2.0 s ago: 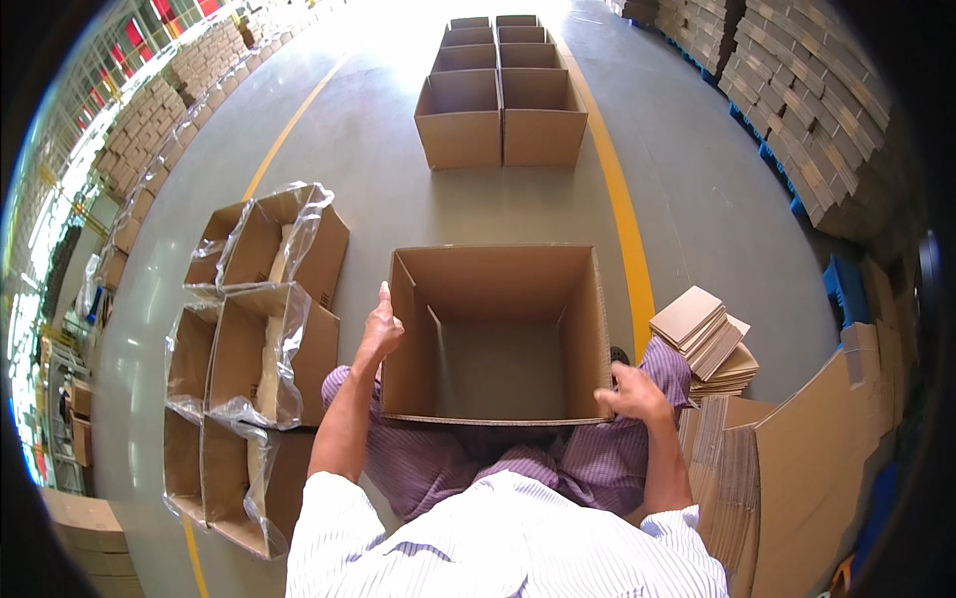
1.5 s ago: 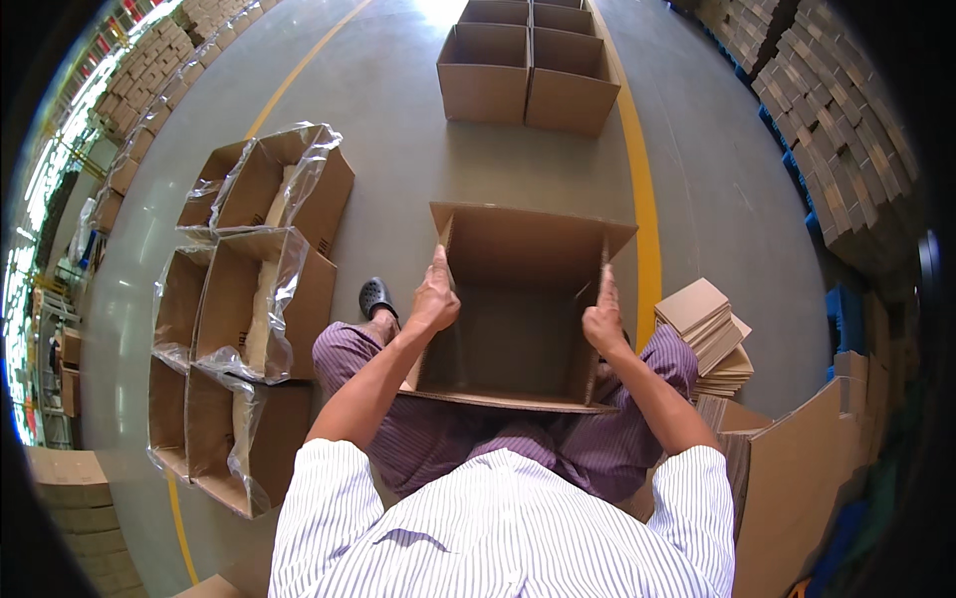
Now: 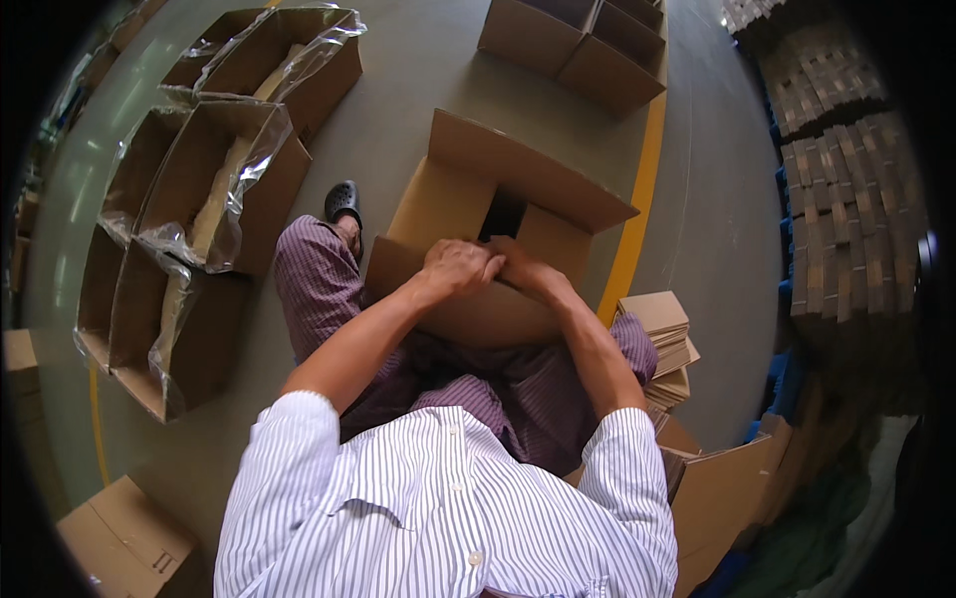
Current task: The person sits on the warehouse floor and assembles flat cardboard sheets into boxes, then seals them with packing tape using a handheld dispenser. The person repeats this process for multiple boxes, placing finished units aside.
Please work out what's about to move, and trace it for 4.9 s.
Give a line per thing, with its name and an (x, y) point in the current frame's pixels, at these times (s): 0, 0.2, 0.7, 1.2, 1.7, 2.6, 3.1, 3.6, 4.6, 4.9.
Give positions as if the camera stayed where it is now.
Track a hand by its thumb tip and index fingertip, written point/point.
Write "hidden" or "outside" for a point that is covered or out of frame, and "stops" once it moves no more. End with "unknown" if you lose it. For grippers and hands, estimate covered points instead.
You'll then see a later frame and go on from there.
brown cardboard box: (493, 236) (493, 238) (489, 246) (480, 269) (473, 275) (463, 289) (461, 297) (467, 292) (470, 288) (482, 290)
left hand: (500, 266)/(491, 261) (484, 235)/(484, 225) (422, 205)/(417, 192) (389, 200)/(389, 184) (397, 208)/(392, 223) (395, 228)/(379, 207) (380, 214)/(372, 221) (457, 256)/(458, 223) (393, 204)/(375, 202) (416, 239)/(407, 217)
right hand: (488, 263)/(484, 242) (543, 215)/(550, 191) (566, 215)/(576, 208) (524, 277)/(531, 270) (574, 289)/(573, 287) (556, 303)/(554, 309) (572, 297)/(557, 312) (567, 294)/(560, 301) (567, 292)/(562, 298) (577, 293)/(573, 301)

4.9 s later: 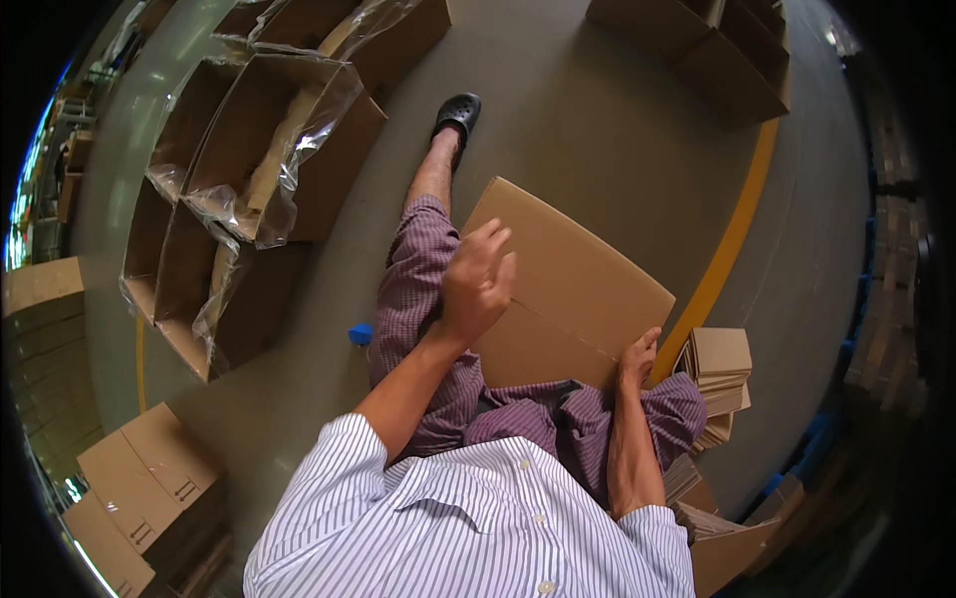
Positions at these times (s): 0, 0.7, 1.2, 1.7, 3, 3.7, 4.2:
blue tape dispenser: (360, 333) (360, 333) (360, 333) (360, 333) (378, 336) (335, 280) (566, 304)
left hand: (503, 254)/(497, 228) (488, 230)/(465, 231) (482, 226)/(469, 238) (489, 245)/(469, 228) (396, 341)/(397, 358) (316, 277)/(320, 283) (546, 294)/(556, 269)
right hand: (656, 327)/(649, 329) (660, 333)/(647, 335) (660, 342)/(647, 345) (667, 339)/(651, 342) (621, 328)/(638, 308) (632, 352)/(629, 355) (623, 331)/(617, 323)

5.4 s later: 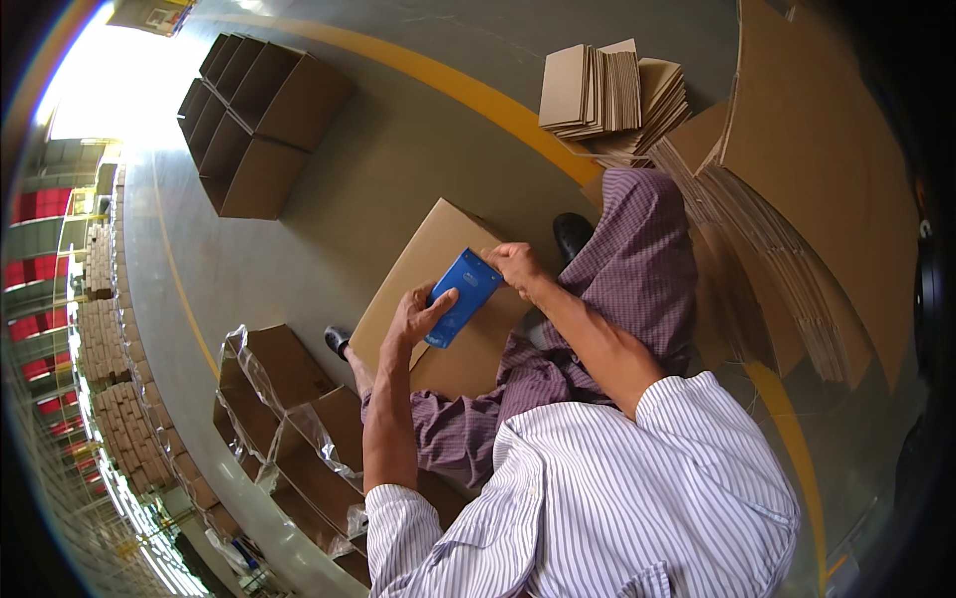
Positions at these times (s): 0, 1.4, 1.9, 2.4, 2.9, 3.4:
brown cardboard box: (442, 293) (451, 298) (444, 302) (448, 302) (441, 309) (436, 313)
blue tape dispenser: (460, 296) (457, 310) (457, 308) (458, 310) (458, 307) (429, 356)
left hand: (455, 294)/(450, 299) (459, 296)/(444, 303) (460, 295)/(446, 299) (460, 296)/(446, 306) (456, 291)/(441, 306) (431, 346)/(418, 351)
right hand: (488, 244)/(489, 255) (503, 240)/(516, 250) (480, 235)/(495, 235) (492, 218)/(488, 242) (464, 227)/(486, 207) (466, 234)/(489, 201)

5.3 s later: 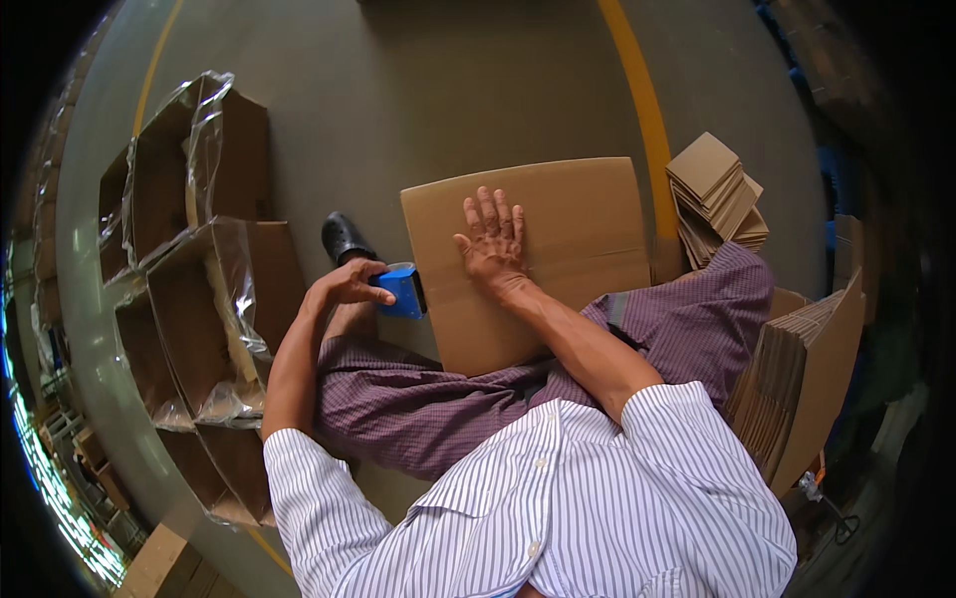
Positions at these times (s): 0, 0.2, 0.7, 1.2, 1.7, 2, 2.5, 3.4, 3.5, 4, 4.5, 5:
brown cardboard box: (526, 257) (530, 252) (505, 205) (560, 144) (563, 140) (564, 150) (563, 147) (564, 143) (564, 143) (564, 144) (561, 146) (562, 153)
blue tape dispenser: (397, 290) (403, 288) (410, 289) (495, 250) (477, 274) (477, 271) (482, 254) (484, 255) (485, 256) (477, 261) (447, 261) (474, 228)
left hand: (393, 302)/(391, 278) (398, 301)/(394, 273) (400, 299)/(392, 294) (493, 262)/(480, 251) (472, 284)/(465, 277) (472, 276)/(467, 272) (484, 259)/(475, 250) (488, 255)/(470, 247) (491, 256)/(471, 246) (489, 252)/(461, 255) (441, 244)/(444, 255) (496, 226)/(478, 234)
right hand: (460, 235)/(470, 199) (511, 232)/(522, 197) (598, 146)/(619, 145) (480, 152)/(494, 114) (482, 157)/(494, 119) (478, 207)/(475, 153) (495, 223)/(484, 181) (496, 219)/(484, 177) (498, 217)/(483, 175) (485, 250)/(475, 176) (522, 202)/(526, 162) (549, 201)/(558, 165)

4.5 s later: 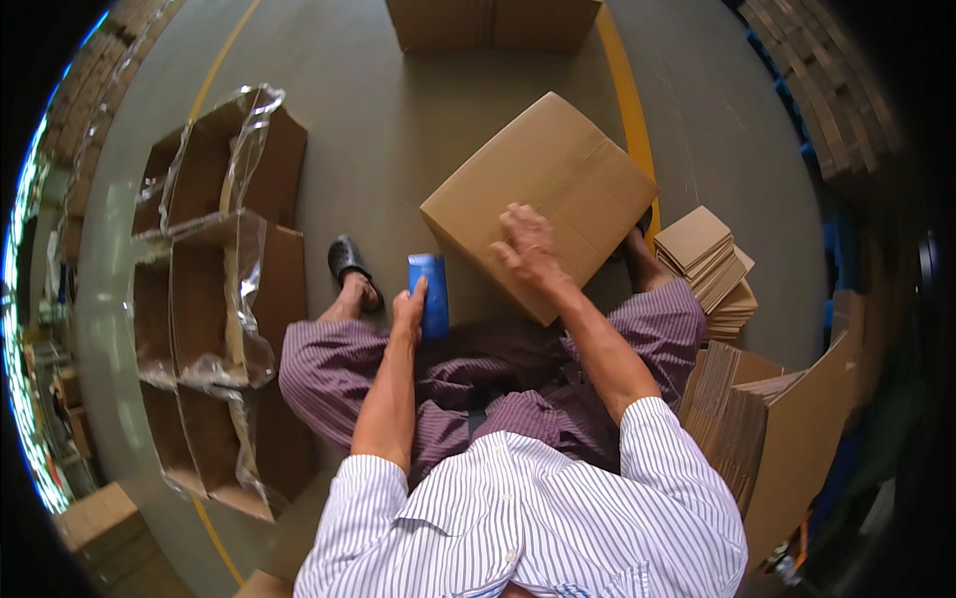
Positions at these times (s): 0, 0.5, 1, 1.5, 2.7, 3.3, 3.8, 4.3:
brown cardboard box: (539, 202) (539, 209) (537, 214) (531, 211) (502, 250) (506, 227) (512, 203) (511, 202)
blue tape dispenser: (429, 295) (456, 268) (464, 275) (419, 260) (380, 253) (434, 260) (396, 241) (422, 254)
left hand: (425, 277)/(428, 289) (475, 269)/(460, 275) (480, 276)/(467, 287) (433, 261)/(422, 270) (391, 265)/(379, 256) (432, 298)/(421, 269) (398, 282)/(387, 256) (416, 295)/(407, 262)
right hand: (498, 248)/(506, 214) (523, 251)/(536, 219) (528, 249)/(542, 217) (492, 283)/(503, 240) (483, 305)/(492, 261) (496, 330)/(505, 267) (493, 240)/(508, 204) (490, 160)/(509, 128)

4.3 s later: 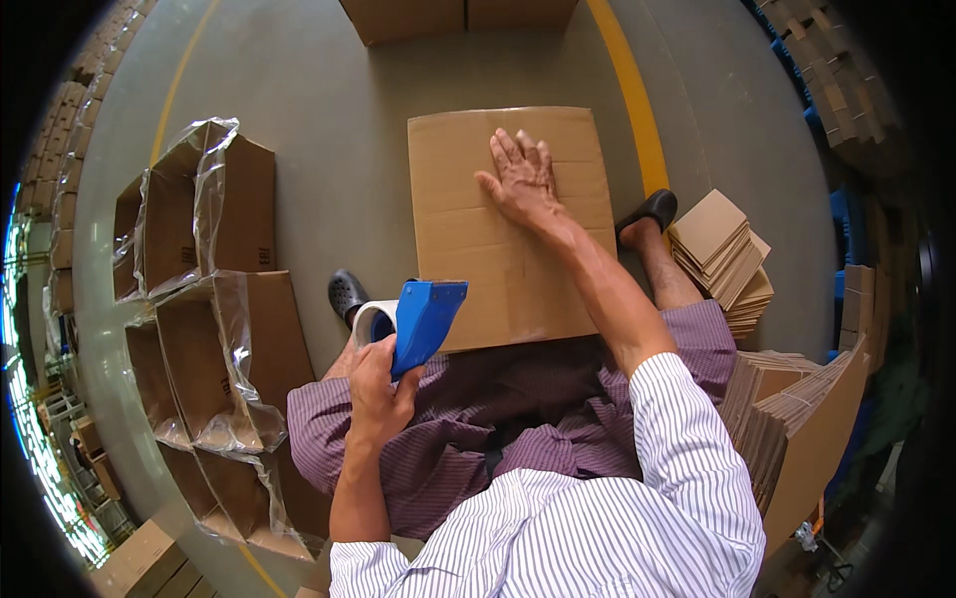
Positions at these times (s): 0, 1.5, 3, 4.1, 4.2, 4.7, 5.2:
blue tape dispenser: (418, 321) (511, 437) (407, 361) (396, 377) (391, 374) (337, 360) (321, 354)
left hand: (420, 369)/(403, 337) (492, 468)/(483, 429) (407, 364)/(375, 350) (392, 389)/(368, 352) (389, 385)/(366, 348) (331, 364)/(315, 344) (320, 354)/(301, 343)
right hand: (480, 177)/(498, 135) (553, 403)/(548, 400) (595, 296)/(591, 307) (553, 314)/(544, 322) stops

